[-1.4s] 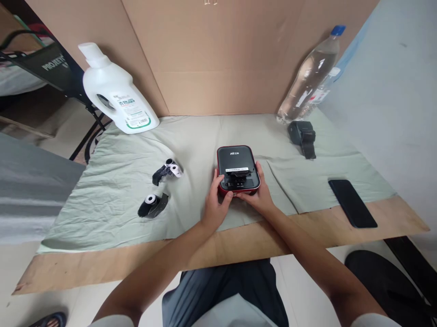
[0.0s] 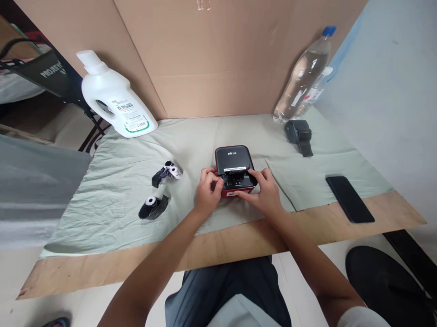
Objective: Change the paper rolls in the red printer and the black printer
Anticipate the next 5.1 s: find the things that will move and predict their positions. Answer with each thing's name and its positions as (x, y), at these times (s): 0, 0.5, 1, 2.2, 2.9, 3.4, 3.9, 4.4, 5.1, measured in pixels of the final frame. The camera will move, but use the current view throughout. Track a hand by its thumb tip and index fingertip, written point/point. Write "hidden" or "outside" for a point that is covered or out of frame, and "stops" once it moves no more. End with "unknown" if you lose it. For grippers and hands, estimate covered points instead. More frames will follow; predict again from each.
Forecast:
small paper roll with black strip: hidden hidden hidden (229, 154) (164, 197) (145, 154) (151, 160) stops
thick paper roll with wide black strip: (151, 205) (151, 205) (151, 205) (151, 205) (151, 205) (151, 205) (151, 205) (156, 211) (219, 188)
left hand: (221, 178)/(219, 185) (219, 184)/(221, 178) (235, 190)/(233, 168) (222, 198)/(221, 178) (173, 202)/(179, 186) (155, 153)/(145, 151) (149, 156)/(134, 155) (169, 213)/(167, 197) (228, 207)/(208, 177)
right hand: (235, 192)/(246, 170) (236, 192)/(247, 168) (258, 167)/(248, 147) (236, 162)/(228, 160) (181, 188)/(175, 174) (185, 187)/(183, 181) (186, 184)/(185, 181) (183, 188)/(183, 185) (227, 187)/(216, 175)

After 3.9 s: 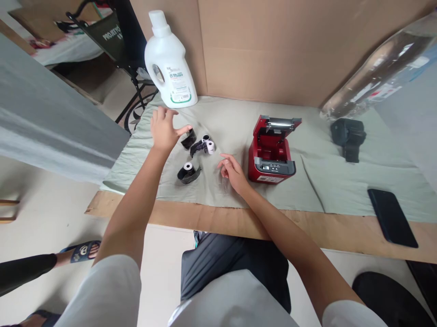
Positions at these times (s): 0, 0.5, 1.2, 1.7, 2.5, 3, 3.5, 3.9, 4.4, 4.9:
thick paper roll with wide black strip: (188, 171) (190, 178) (264, 167) (273, 155) hidden hidden hidden hidden hidden hidden
left hand: (193, 126)/(179, 123) (202, 182)/(200, 168) (263, 188)/(252, 154) (286, 196)/(293, 173) (273, 190)/(286, 177) (270, 179)/(276, 169) (257, 154)/(252, 150) (257, 156)/(252, 150) (257, 156)/(251, 150) (258, 152)/(251, 153)
right hand: (222, 159)/(219, 157) (219, 162)/(217, 160) (270, 168)/(262, 154) (275, 154)/(264, 155) (294, 143)/(289, 142) (289, 155)/(289, 140) (291, 154)/(288, 139) (289, 155)/(288, 140) (289, 156)/(288, 140) (293, 153)/(287, 141)

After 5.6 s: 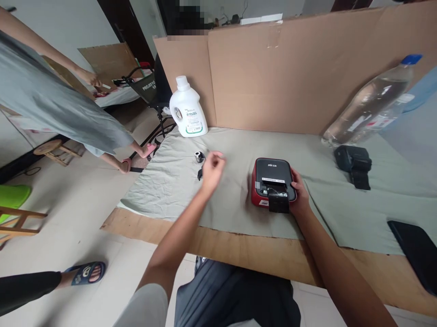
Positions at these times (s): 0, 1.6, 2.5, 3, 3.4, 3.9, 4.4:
red printer with black lid: (273, 183) (270, 180) (212, 125) (197, 139) stops
small paper roll with black strip: (199, 156) (188, 199) stops
left hand: (223, 159)/(221, 157) (199, 200)/(187, 192) (190, 122)/(195, 121) unknown
right hand: (290, 182)/(288, 168) (292, 184)/(289, 174) (203, 141)/(210, 121) (194, 146)/(197, 137) (204, 148)/(207, 140) (350, 170)/(389, 164) (337, 161)/(373, 151)

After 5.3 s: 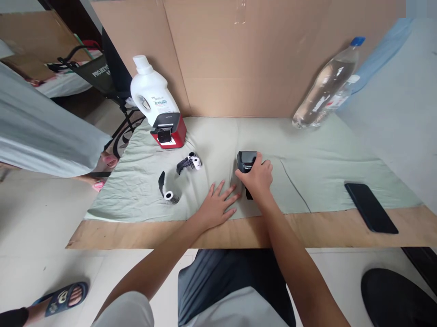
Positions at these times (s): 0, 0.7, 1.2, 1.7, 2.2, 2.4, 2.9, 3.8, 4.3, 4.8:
right hand: (240, 170)/(257, 154) (254, 154)/(262, 149) (263, 157)/(258, 157) stops

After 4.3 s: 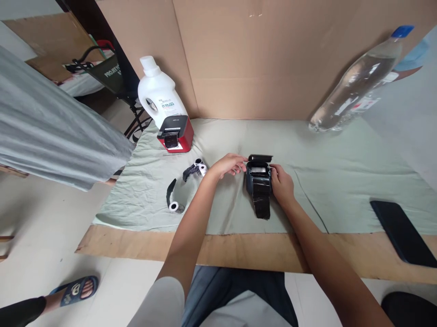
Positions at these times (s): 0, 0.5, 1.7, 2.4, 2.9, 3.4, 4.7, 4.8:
small paper roll with black strip: (174, 207) (174, 207) (174, 207) (174, 207) (174, 207) (173, 209) (257, 168) (258, 168)
white paper roll with long dark strip: (258, 170) (258, 170) (185, 161) (190, 187) (194, 192) (195, 200) stops
left hand: (247, 160)/(251, 163) (249, 166)/(252, 171) (192, 164)/(185, 152) (193, 189)/(188, 180) (202, 198)/(198, 190) (176, 209)/(171, 205) (261, 191)/(250, 173) (262, 192)/(251, 173)
right hand: (273, 168)/(268, 166) (273, 168)/(268, 166) (274, 170)/(269, 166) (274, 171)/(269, 166) (273, 171)/(269, 167) (273, 171)/(269, 167) (264, 165)/(258, 160) (264, 165)/(258, 161)

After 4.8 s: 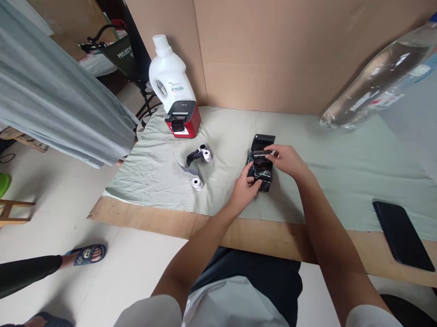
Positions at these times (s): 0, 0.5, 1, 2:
left hand: (262, 181)/(253, 162) (262, 182)/(260, 166) (263, 183)/(262, 168) (260, 186)/(266, 181)

